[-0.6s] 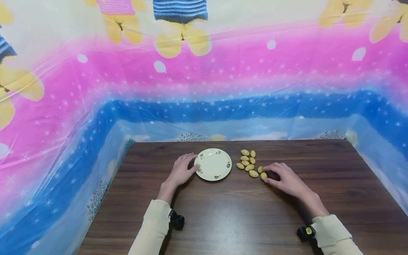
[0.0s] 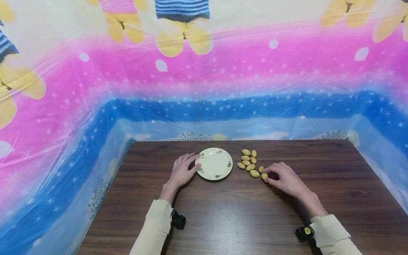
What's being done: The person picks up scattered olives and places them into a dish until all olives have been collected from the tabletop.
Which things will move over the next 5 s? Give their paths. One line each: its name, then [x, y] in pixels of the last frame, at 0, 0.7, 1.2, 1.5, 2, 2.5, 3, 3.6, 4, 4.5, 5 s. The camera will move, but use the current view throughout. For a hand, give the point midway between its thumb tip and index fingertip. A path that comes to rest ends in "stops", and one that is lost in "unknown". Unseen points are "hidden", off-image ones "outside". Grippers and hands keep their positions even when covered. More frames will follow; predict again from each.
yellow olive: [265, 176] [254, 169] [240, 164] [232, 163] [225, 164] stops
right hand: [257, 173] [246, 167] [234, 162] [226, 161] [220, 162] [218, 163] [222, 163] [230, 162] [238, 164] [247, 166] [253, 166]

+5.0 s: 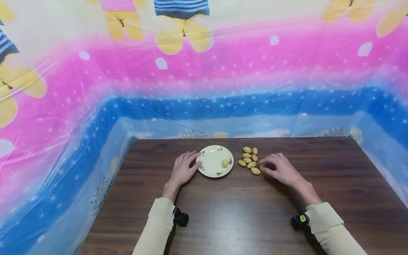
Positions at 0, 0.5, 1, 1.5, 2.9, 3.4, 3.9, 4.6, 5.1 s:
yellow olive: [262, 167] [263, 168] [263, 168] [259, 166] [231, 163] [223, 166] [219, 168] stops
right hand: [254, 164] [255, 164] [254, 164] [251, 162] [225, 162] [217, 165] [213, 167] [215, 164] [224, 162]

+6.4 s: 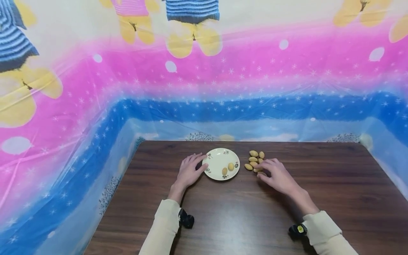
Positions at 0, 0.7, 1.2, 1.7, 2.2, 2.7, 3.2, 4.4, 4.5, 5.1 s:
yellow olive: [261, 174] [262, 174] [261, 176] [254, 173] [245, 171] [233, 169] [225, 170] [218, 172] stops
right hand: [250, 169] [254, 172] [254, 172] [247, 170] [238, 168] [228, 168] [219, 168] [214, 169] [216, 169] [226, 166]

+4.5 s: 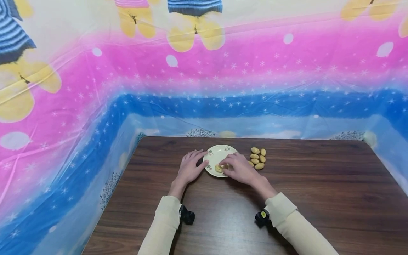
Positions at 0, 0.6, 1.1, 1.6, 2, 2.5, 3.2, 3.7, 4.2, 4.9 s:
yellow olive: [259, 166] [259, 166] [259, 166] [259, 166] [259, 166] [259, 166] [259, 167] [254, 164] [248, 161] [239, 158]
right hand: [216, 166] [227, 164] [234, 163] [242, 162] [247, 163] [251, 163] [253, 164] [249, 162] [242, 159] [233, 156]

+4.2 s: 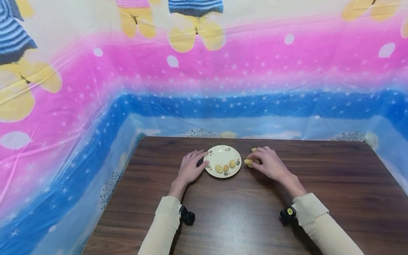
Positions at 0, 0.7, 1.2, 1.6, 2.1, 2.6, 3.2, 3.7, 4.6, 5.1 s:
yellow olive: [248, 161] [239, 158] [235, 157] stops
right hand: [243, 159] [234, 156] [229, 155] [228, 154] [230, 154] [238, 153] [242, 157] [243, 161] [242, 162] [239, 160]

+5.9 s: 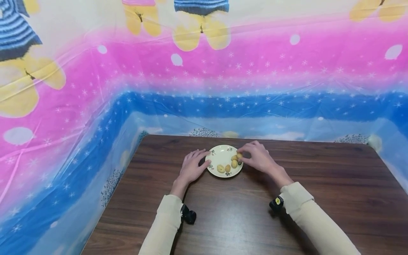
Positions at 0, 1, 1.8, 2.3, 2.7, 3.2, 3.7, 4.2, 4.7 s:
yellow olive: [240, 156] [230, 154] stops
right hand: [232, 154] [224, 151] [230, 150] [237, 152] [242, 155] [248, 158] stops

